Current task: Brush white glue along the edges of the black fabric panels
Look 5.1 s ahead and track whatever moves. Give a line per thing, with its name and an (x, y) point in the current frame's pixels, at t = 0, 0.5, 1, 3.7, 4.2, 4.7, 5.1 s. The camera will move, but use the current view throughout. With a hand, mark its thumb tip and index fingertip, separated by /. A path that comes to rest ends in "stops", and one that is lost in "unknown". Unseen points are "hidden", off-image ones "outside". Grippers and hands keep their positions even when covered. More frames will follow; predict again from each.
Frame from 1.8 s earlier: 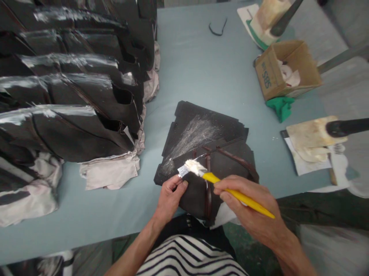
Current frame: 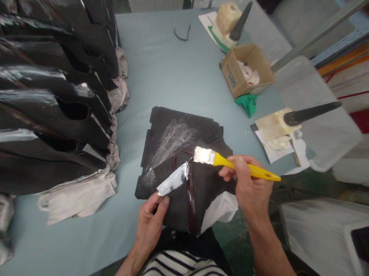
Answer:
yellow-handled glue brush: (229, 163) (216, 157) (224, 165) (252, 144) (236, 160) (223, 167) (208, 195)
right hand: (236, 154)/(227, 160) (220, 147)/(214, 154) (229, 159)/(220, 164) (256, 128)/(250, 146) (232, 147)/(231, 158) (216, 156)/(218, 169) (198, 184)/(201, 193)

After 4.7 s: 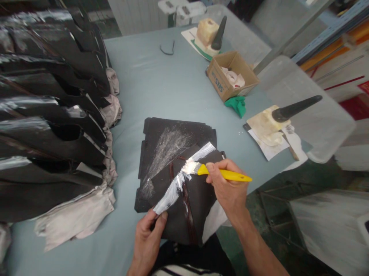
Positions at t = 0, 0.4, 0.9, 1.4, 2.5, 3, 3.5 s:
yellow-handled glue brush: (214, 172) (202, 202) (202, 210) (185, 205) (246, 163) (253, 142) (237, 141)
black fabric panel with brown seams: (191, 199) (193, 201) (192, 206) (192, 209) (200, 201) (205, 199) (203, 195)
left hand: (166, 210)/(169, 203) (166, 211)/(169, 200) (168, 215)/(171, 205) (167, 218)/(174, 208) (167, 206)/(166, 196) (169, 211)/(169, 201) (167, 204)/(166, 196)
right hand: (206, 162)/(210, 174) (191, 192)/(196, 200) (196, 201)/(200, 209) (164, 203)/(183, 202) (241, 156)/(238, 161) (256, 138)/(240, 142) (241, 138)/(230, 145)

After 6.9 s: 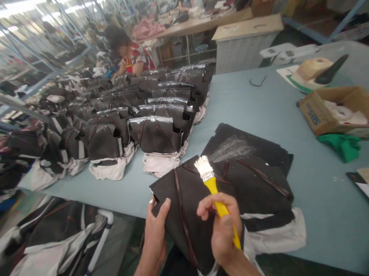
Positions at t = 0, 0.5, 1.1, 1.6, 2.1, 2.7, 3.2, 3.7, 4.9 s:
yellow-handled glue brush: (216, 196) (294, 200) outside (335, 185) (290, 166) (234, 167) (248, 167) (238, 168) (280, 169)
black fabric panel with brown seams: (193, 219) (222, 208) (252, 197) (245, 203) (244, 200) (249, 193) (253, 188) hidden (243, 196)
right hand: (226, 216)/(211, 203) (305, 206)/(293, 202) outside (346, 182)/(327, 182) (290, 160)/(282, 165) (233, 165)/(229, 164) (245, 165)/(242, 163) (242, 166)/(238, 165) (283, 164)/(276, 166)

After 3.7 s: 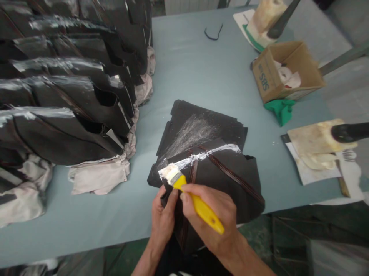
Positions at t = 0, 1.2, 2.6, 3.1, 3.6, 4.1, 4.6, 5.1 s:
yellow-handled glue brush: (189, 195) (240, 179) (268, 173) (256, 176) (256, 174) (255, 176) (273, 187) (257, 191)
right hand: (195, 190)/(189, 190) (243, 171)/(236, 173) (265, 166)/(255, 169) (262, 168)/(252, 171) (260, 168)/(249, 170) (249, 172)/(241, 172) (270, 187)/(262, 184) (251, 194)/(239, 193)

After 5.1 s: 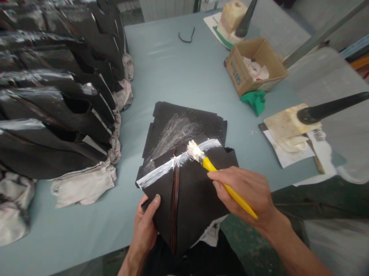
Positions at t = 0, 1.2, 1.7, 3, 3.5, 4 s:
yellow-handled glue brush: (218, 176) (214, 133) (216, 132) (246, 217) (293, 171) (325, 140)
black fabric panel with brown seams: (189, 195) (196, 193) (197, 192) (194, 206) (191, 205) (193, 195)
left hand: (161, 195)/(161, 186) (165, 191)/(163, 187) (165, 189)/(163, 186) (171, 202)/(173, 196) (172, 202)/(176, 195) (165, 195)/(158, 180)
right hand: (214, 180)/(203, 179) (223, 127)/(212, 131) (226, 127)/(217, 131) (217, 217)/(221, 207) unknown

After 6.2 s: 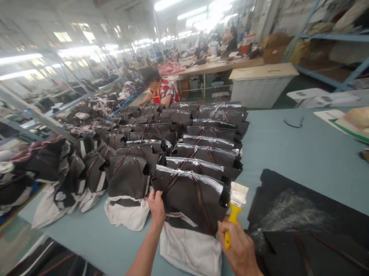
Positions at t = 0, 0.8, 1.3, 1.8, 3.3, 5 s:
yellow-handled glue brush: (234, 215) (273, 245) outside outside outside hidden
black fabric panel with brown seams: (189, 201) (180, 197) (175, 195) stops
black fabric panel with brown seams: (314, 257) (314, 257) (314, 257) outside outside outside
right hand: (223, 223)/(222, 232) (254, 254)/(258, 264) outside outside outside unknown

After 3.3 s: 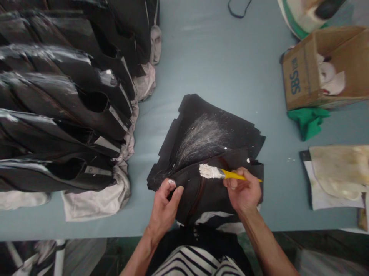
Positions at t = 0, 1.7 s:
black fabric panel with brown seams: (210, 188) (250, 262)
left hand: (179, 185)/(174, 194) (213, 271)/(229, 253)

